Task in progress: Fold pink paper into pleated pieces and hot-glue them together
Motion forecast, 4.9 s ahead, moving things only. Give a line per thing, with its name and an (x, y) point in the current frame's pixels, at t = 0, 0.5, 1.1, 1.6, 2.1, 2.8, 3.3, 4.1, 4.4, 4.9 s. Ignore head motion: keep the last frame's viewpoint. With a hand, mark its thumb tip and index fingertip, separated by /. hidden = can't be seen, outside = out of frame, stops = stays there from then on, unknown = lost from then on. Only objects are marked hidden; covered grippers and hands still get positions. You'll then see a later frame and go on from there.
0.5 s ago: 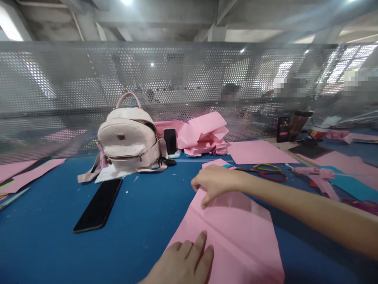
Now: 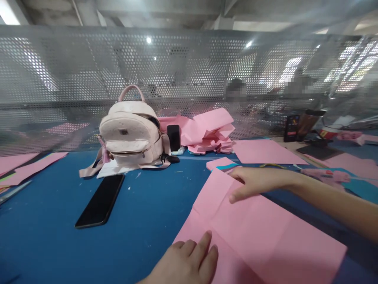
creased pink paper sheet: (245, 235) (224, 227) (217, 217) (219, 217) (223, 220) stops
left hand: (205, 267)/(213, 245) (185, 223)/(188, 207) (190, 215)/(185, 219) (191, 214)/(188, 222) (181, 225)/(200, 222) (169, 240)/(184, 228) (169, 240)/(196, 227) (184, 228)/(198, 223) (179, 228)/(197, 219) (183, 232)/(195, 219)
right hand: (231, 197)/(235, 195) (227, 178)/(220, 182) (209, 233)/(201, 223) (208, 228)/(199, 217) (212, 229)/(211, 234) (214, 225)/(203, 221) (217, 231)/(205, 224) (218, 231)/(211, 232) (218, 227)/(212, 231) (217, 228)/(209, 228)

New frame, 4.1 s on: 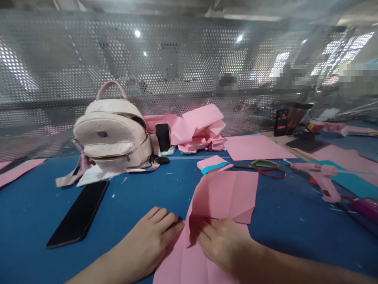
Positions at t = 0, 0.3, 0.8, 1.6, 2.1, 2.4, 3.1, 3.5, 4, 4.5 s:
creased pink paper sheet: (213, 226) (211, 223) (210, 226) (217, 243) (202, 277) (187, 257) (179, 221) (173, 221) (171, 220) (170, 228)
left hand: (168, 239)/(184, 232) (164, 239)/(183, 227) (167, 243)/(181, 227) (173, 232)/(170, 238) (154, 221)/(159, 220) (89, 174)/(113, 168) (151, 206)/(157, 201) (153, 209)/(161, 200) (153, 206)/(161, 192) (155, 208)/(163, 192)
right hand: (207, 237)/(199, 238) (206, 234)/(199, 238) (204, 234)/(197, 235) (205, 220)/(207, 218) (187, 217)/(188, 219) (194, 194)/(197, 196) (199, 202)/(202, 199) (196, 205)/(200, 209) (196, 204)/(206, 196) (193, 212)/(197, 209)

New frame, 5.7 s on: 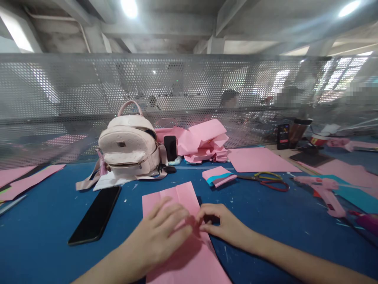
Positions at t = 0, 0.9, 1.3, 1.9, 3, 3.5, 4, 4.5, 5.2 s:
creased pink paper sheet: (177, 237) (176, 240) (178, 241) (181, 249) (176, 242) (182, 232) (175, 231) stops
left hand: (177, 226)/(192, 226) (202, 245)/(196, 251) (204, 237)/(203, 240) (193, 222)/(194, 228) (191, 225)/(194, 231) (191, 214)/(188, 222) (201, 267)/(200, 243) (197, 267)/(201, 245) (189, 231)/(192, 220)
right hand: (204, 227)/(198, 228) (204, 232)/(202, 220) (207, 233)/(203, 226) (204, 239)/(203, 233) (201, 242)/(205, 238) (200, 239)/(199, 229) (201, 241)/(198, 238) (204, 241)/(200, 238) (203, 239)/(197, 230)

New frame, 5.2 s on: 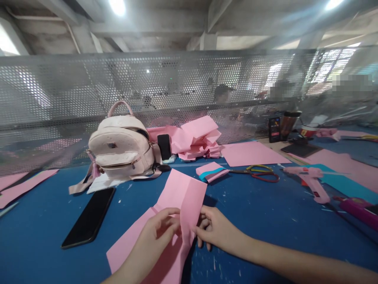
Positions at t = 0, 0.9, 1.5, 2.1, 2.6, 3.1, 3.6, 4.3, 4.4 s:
creased pink paper sheet: (165, 229) (169, 225) (170, 223) (170, 223) (170, 223) (171, 226) (170, 224) (168, 229) (169, 229)
left hand: (178, 225)/(183, 215) (187, 222)/(191, 223) (188, 218)/(190, 224) (191, 212)/(187, 220) (192, 219)/(189, 220) (193, 219)/(190, 221) (192, 214)/(189, 222) (193, 213)/(203, 176) (194, 211)/(201, 179)
right hand: (193, 232)/(188, 224) (196, 234)/(188, 230) (191, 226)/(190, 229) (190, 225)/(193, 233) (190, 222)/(189, 224) (196, 226)/(198, 238) (193, 216)/(194, 223) (195, 222)/(187, 208) (195, 222)/(188, 198)

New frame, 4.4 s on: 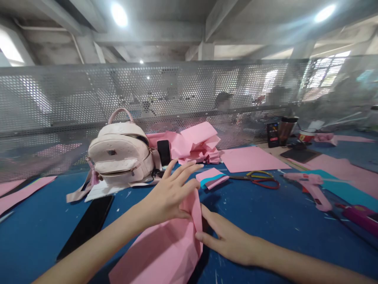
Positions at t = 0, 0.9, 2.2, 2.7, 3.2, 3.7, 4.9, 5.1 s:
creased pink paper sheet: (168, 241) (189, 252) (190, 248) (187, 243) (199, 240) (192, 241) (185, 239) (192, 240)
left hand: (194, 221)/(201, 188) (189, 232)/(197, 224) (187, 231)/(191, 231) (189, 230)/(193, 229) (195, 245)/(206, 239) (194, 263)/(207, 245) (197, 268)/(204, 250) (196, 266)/(207, 246)
right hand: (195, 233)/(187, 208) (197, 228)/(192, 215) (202, 229)/(198, 239) (202, 218)/(197, 231) (199, 222)/(203, 225) (203, 214)/(199, 218) (206, 234)/(210, 235) (208, 231)/(210, 234)

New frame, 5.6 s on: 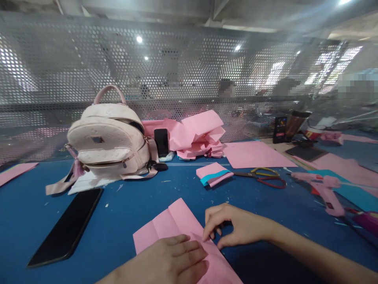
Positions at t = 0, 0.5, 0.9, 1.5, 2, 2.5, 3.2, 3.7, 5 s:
creased pink paper sheet: (184, 246) (188, 247) (186, 255) (166, 256) (156, 270) (156, 220) (160, 220) (160, 216) (179, 217)
left hand: (199, 279)/(209, 266) (196, 267)/(202, 261) (190, 236)/(195, 238) (184, 229)/(191, 235) (157, 242)/(174, 241) unknown
right hand: (216, 251)/(203, 242) (210, 239)/(202, 240) (204, 218)/(202, 218) (212, 273)/(200, 265) (189, 252)/(179, 252) (176, 236)/(182, 236) (171, 254)/(171, 249) (178, 243)/(178, 251) (198, 241)/(190, 238)

